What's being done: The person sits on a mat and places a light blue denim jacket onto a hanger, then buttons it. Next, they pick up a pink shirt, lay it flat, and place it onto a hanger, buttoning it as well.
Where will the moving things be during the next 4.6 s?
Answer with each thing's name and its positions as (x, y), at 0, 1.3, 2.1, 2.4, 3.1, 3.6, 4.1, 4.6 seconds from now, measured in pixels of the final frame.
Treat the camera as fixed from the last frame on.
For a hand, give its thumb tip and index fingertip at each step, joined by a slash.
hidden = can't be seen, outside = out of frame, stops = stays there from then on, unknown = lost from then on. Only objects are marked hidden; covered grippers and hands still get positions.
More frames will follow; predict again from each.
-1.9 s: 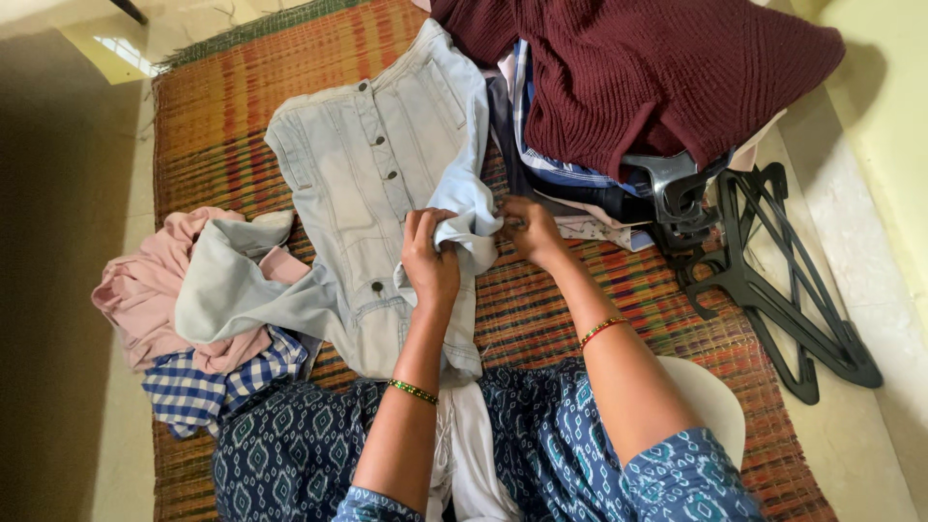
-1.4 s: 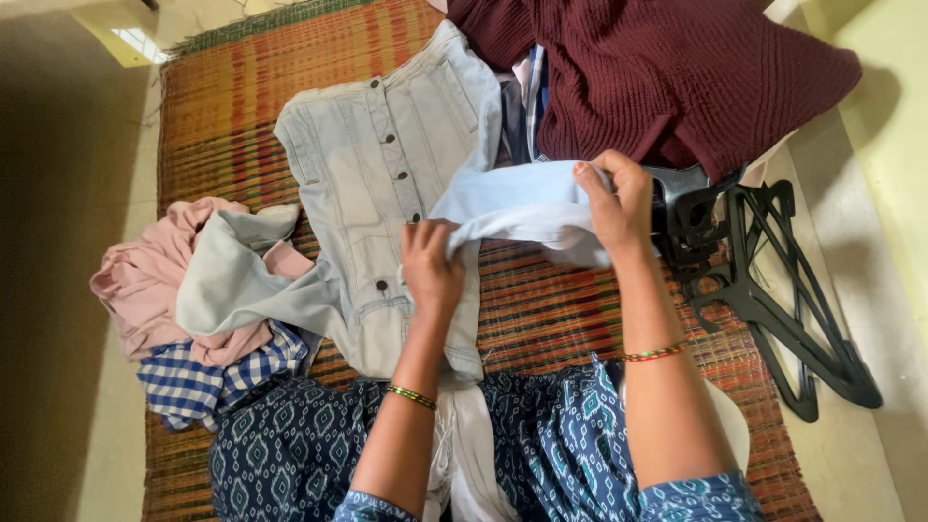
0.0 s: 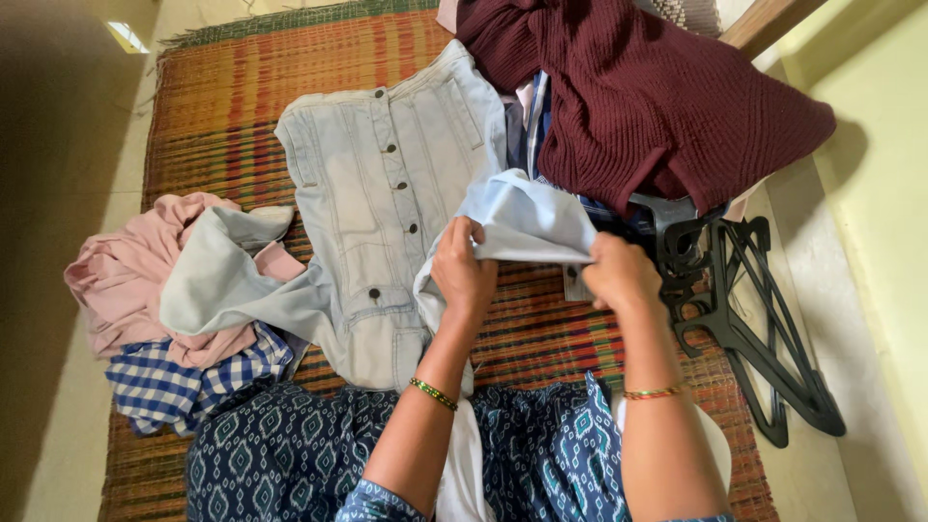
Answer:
light blue denim jacket: (400, 218) (441, 208) (452, 206) (448, 202) (429, 219) (418, 226) (407, 236) (394, 240)
left hand: (476, 255)/(473, 238) (622, 130)/(609, 153) (671, 150)/(651, 103) (639, 190)/(608, 172) (612, 213)/(619, 169) (562, 330)/(570, 316) (548, 340)/(563, 320) (400, 372)/(393, 315)
right hand: (599, 274)/(592, 259) (730, 197)/(764, 183) (728, 190)/(725, 163) (712, 196)/(741, 167) (656, 209)/(657, 180) (622, 230)/(644, 173) (585, 237)/(589, 197) (464, 348)/(436, 300)

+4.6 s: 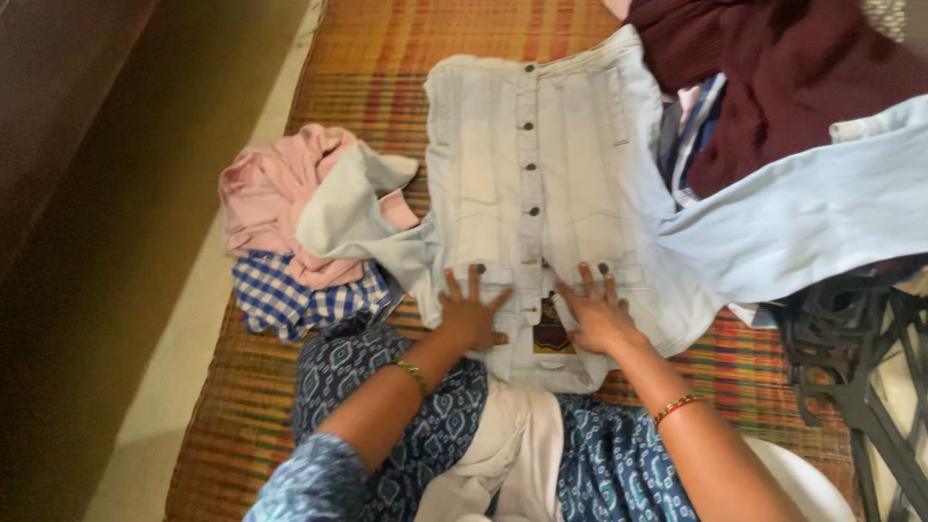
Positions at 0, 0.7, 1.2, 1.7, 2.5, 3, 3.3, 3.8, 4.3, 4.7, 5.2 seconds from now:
light blue denim jacket: (534, 215) (507, 221) (485, 194) (440, 193) (437, 191) (429, 186) (467, 188) (493, 198) (522, 198) (513, 188) (507, 177)
left hand: (506, 343)/(509, 287) (441, 255)/(426, 233) (325, 203)/(290, 196) (278, 182)/(250, 154) (308, 180)/(277, 156) (244, 180)/(202, 154) (308, 236)/(260, 215) (279, 224)/(250, 211) (497, 219)/(486, 180) (502, 196)/(488, 164) (498, 182)/(483, 150)
right hand: (576, 338)/(558, 283) (620, 358)/(611, 318) (422, 303)/(413, 284) (359, 292)/(351, 248) (339, 224)/(336, 189) (328, 257)/(311, 237) (346, 268)/(327, 250) (481, 262)/(475, 236) (561, 221)/(552, 185) (543, 208)/(548, 175) (536, 192)/(542, 163)

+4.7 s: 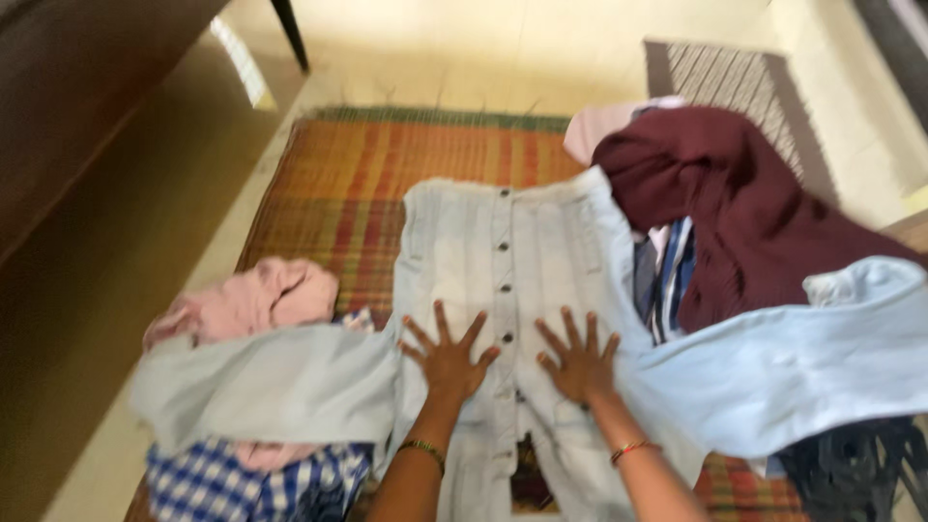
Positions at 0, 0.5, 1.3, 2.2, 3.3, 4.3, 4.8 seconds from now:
light blue denim jacket: (508, 338) (500, 324) (522, 360) (513, 341) (511, 339) (510, 328) (510, 330)
left hand: (500, 351)/(482, 314) (493, 333)/(474, 298) (521, 501)/(510, 458) outside (484, 443)/(492, 420) (432, 412)/(424, 391) (463, 417)/(467, 388)
right hand: (540, 357)/(541, 322) (531, 341)/(533, 308) (677, 514)/(677, 465) (656, 520)/(647, 477) (548, 504)/(539, 479) (611, 448)/(616, 423) (597, 465)/(583, 418)

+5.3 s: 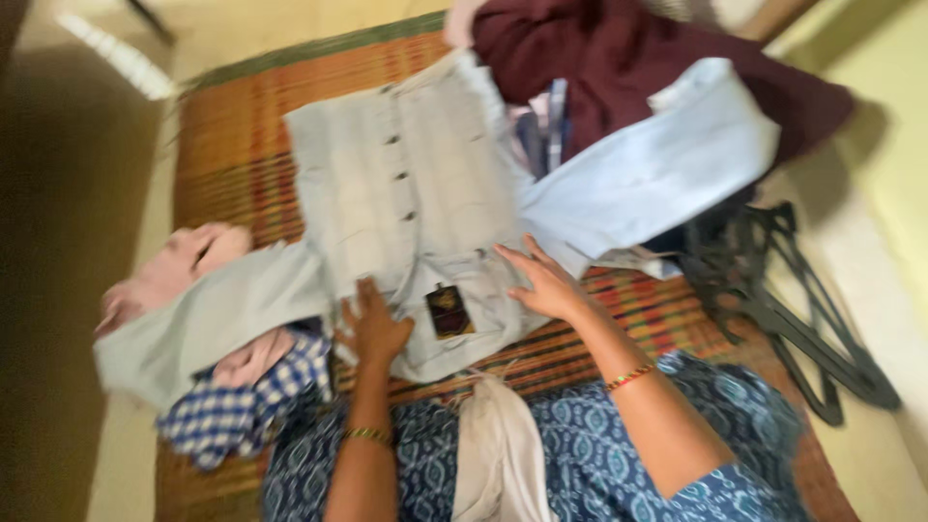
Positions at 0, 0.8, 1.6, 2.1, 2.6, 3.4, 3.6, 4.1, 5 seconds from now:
light blue denim jacket: (412, 220) (412, 220) (412, 220) (412, 220) (412, 220) (412, 220) (412, 220) (412, 220) (391, 223)
black plastic hanger: (798, 312) (798, 312) (797, 308) (797, 301) (879, 278) (604, 234) (450, 262) (345, 292) (426, 306)
left hand: (414, 319)/(365, 278) (687, 285)/(674, 273) (735, 272)/(745, 295) (779, 293)/(767, 294) (814, 305)/(824, 288) (592, 296)/(591, 279) (437, 307)/(434, 292) (352, 336)/(348, 329) (445, 339)/(441, 337)
right hand: (510, 295)/(497, 243) (805, 254)/(825, 245) (770, 293)/(767, 288) (778, 299)/(787, 293) (840, 298)/(864, 278) (600, 280)/(597, 248) (520, 289)/(513, 265) (489, 316)/(480, 299) (476, 297)/(462, 271)

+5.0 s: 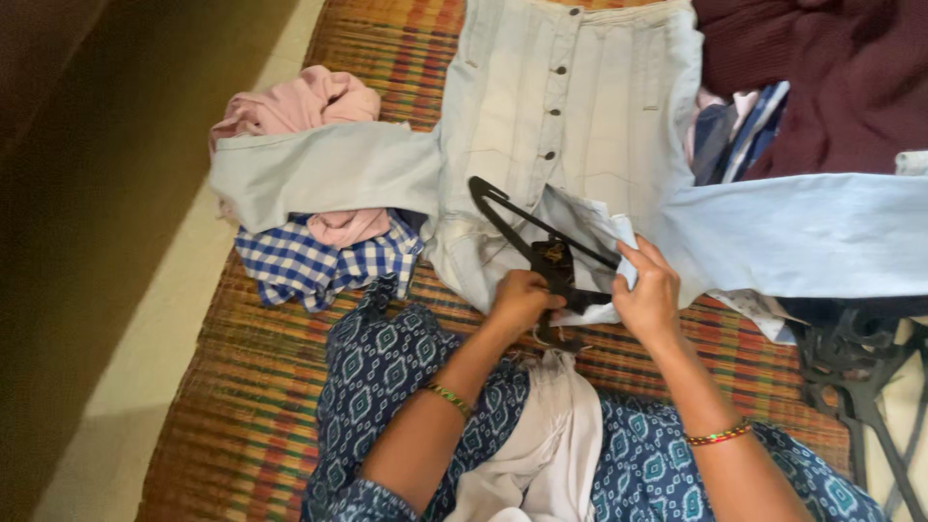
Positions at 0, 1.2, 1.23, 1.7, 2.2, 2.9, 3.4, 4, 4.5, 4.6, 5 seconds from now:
light blue denim jacket: (550, 162) (549, 167) (551, 167) (557, 170) (559, 183) stops
black plastic hanger: (551, 261) (569, 278) (571, 279) (560, 300) (556, 315) stops
left hand: (561, 301)/(556, 297) (469, 244)/(479, 218) (468, 243)/(480, 216) (489, 248)/(517, 214) (529, 286)/(549, 251) (513, 281)/(535, 241) (519, 292)/(538, 258) (528, 290)/(526, 262) (523, 254)/(518, 249) (528, 254)/(522, 251) (526, 247)/(525, 244)
right hand: (621, 276)/(620, 244) (556, 302)/(541, 267) (557, 303)/(541, 269) (553, 318)/(530, 292) (567, 312)/(579, 274) (548, 334)/(543, 322) (563, 295)/(568, 272) (556, 276)/(565, 266) (578, 277)/(570, 266) (584, 266)/(574, 265) (554, 274)/(565, 269)

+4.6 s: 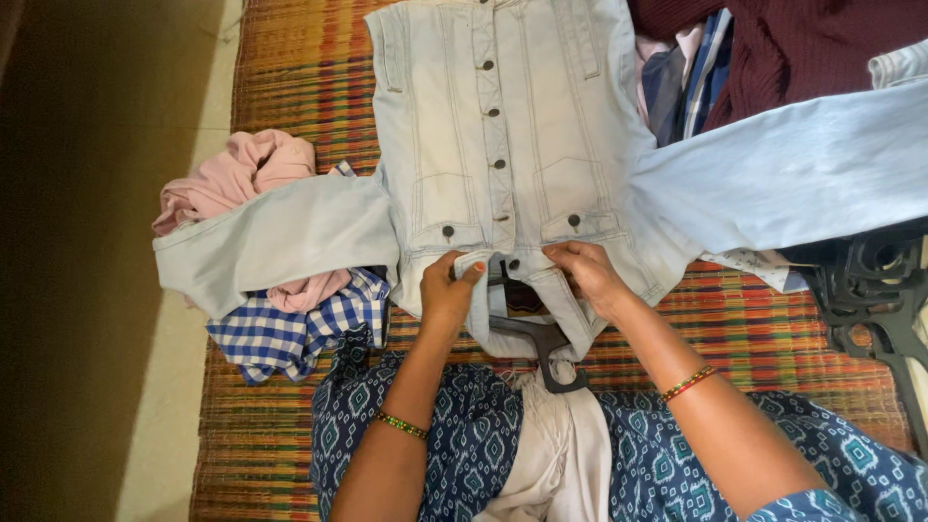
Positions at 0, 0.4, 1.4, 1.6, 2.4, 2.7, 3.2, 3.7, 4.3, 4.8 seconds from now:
left hand: (483, 266)/(477, 262) (478, 260)/(478, 255) (484, 274)/(471, 261) (491, 263)/(477, 256) (504, 250)/(494, 252) (508, 251)/(503, 251) (511, 263)/(512, 254) (513, 262)/(513, 255) (519, 262)/(517, 253) (512, 259)/(511, 257)
right hand: (549, 257)/(541, 257) (518, 276)/(530, 266) (524, 268)/(527, 266) (522, 269)/(526, 267) (526, 267)/(529, 265) stops

